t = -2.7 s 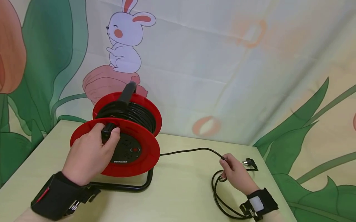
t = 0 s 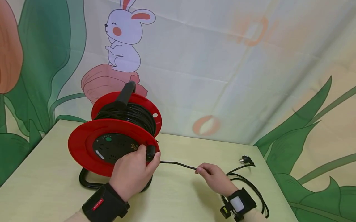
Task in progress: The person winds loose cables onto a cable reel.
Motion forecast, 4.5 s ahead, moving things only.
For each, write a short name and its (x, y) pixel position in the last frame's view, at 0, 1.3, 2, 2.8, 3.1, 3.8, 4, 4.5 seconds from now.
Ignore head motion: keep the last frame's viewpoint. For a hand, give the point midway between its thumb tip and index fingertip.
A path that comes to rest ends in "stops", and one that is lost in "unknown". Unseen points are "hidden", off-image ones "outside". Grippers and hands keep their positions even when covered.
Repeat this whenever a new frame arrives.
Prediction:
black power cable with plug: (225, 176) (216, 179) (223, 174) (228, 165) (224, 166) (214, 167) (212, 168) (206, 168)
left hand: (152, 152) (151, 168) (148, 171) (147, 172) (145, 173) (136, 175) (134, 175) (126, 176)
right hand: (191, 164) (176, 164) (190, 166) (220, 161) (217, 162) (208, 164) (206, 164) (201, 164)

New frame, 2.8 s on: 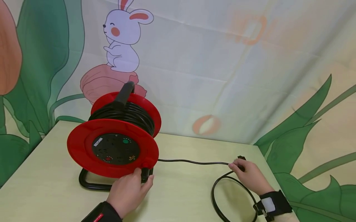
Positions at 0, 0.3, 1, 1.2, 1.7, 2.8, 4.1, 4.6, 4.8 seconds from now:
black power cable with plug: (228, 165) (224, 165) (214, 167) (212, 167) (206, 167) (195, 166) (226, 175) (222, 175) (219, 176)
left hand: (147, 172) (144, 173) (135, 176) (134, 175) (126, 176) (107, 174) (99, 169) (90, 164) (88, 163)
right hand: (220, 161) (217, 162) (208, 164) (206, 164) (201, 164) (190, 162) (219, 158) (212, 159) (209, 159)

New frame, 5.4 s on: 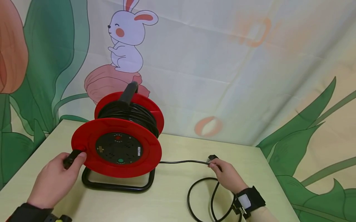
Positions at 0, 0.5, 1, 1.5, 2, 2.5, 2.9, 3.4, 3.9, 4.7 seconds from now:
black power cable with plug: (210, 177) (203, 178) (197, 179) (192, 179) (206, 176) (259, 148) (256, 152) (247, 157) (244, 157) (235, 159)
left hand: (87, 154) (86, 147) (88, 141) (93, 136) (91, 136) (89, 137) (99, 133) (104, 132) (120, 132) (134, 138)
right hand: (202, 160) (195, 162) (188, 162) (183, 163) (208, 158) (247, 146) (246, 150) (238, 154) (234, 155) (226, 157)

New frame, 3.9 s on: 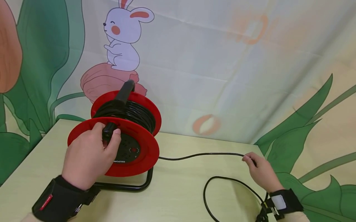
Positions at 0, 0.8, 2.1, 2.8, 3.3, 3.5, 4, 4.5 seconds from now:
black power cable with plug: (241, 155) (232, 158) (220, 158) (212, 158) (204, 158) (203, 158) (200, 159) (193, 159)
left hand: (117, 131) (130, 137) (149, 151) (151, 160) (149, 166) (149, 167) (148, 169) (143, 173)
right hand: (232, 153) (224, 155) (213, 156) (205, 156) (198, 156) (197, 156) (194, 156) (187, 156)

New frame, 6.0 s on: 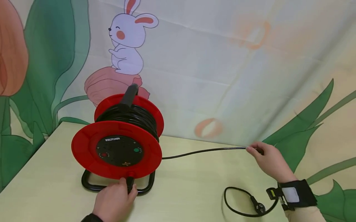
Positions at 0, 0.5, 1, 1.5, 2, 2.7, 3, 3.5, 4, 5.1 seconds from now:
black power cable with plug: (244, 149) (232, 164) (224, 169) (218, 169) (211, 171) (200, 172) (196, 172) (222, 182) (218, 182) (212, 185)
left hand: (132, 181) (127, 181) (122, 178) (114, 179) (104, 176) (93, 170) (89, 166) (85, 161) (85, 156) (97, 141)
right hand: (233, 146) (225, 161) (217, 165) (211, 166) (205, 166) (195, 167) (190, 167) (184, 168) (177, 168) (161, 169)

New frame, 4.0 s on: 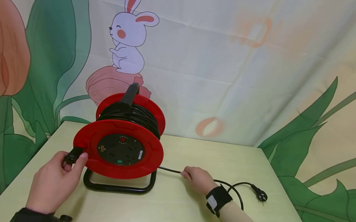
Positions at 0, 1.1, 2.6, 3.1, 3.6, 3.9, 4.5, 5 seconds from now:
black power cable with plug: (220, 181) (214, 184) (221, 166) (217, 168) (212, 169) (211, 171) (208, 173) (204, 174)
left hand: (87, 155) (98, 140) (103, 138) (112, 137) (123, 138) (128, 138) (137, 142) (144, 145)
right hand: (178, 168) (162, 168) (225, 164) (218, 166) (211, 167) (208, 168) (204, 170) (200, 170)

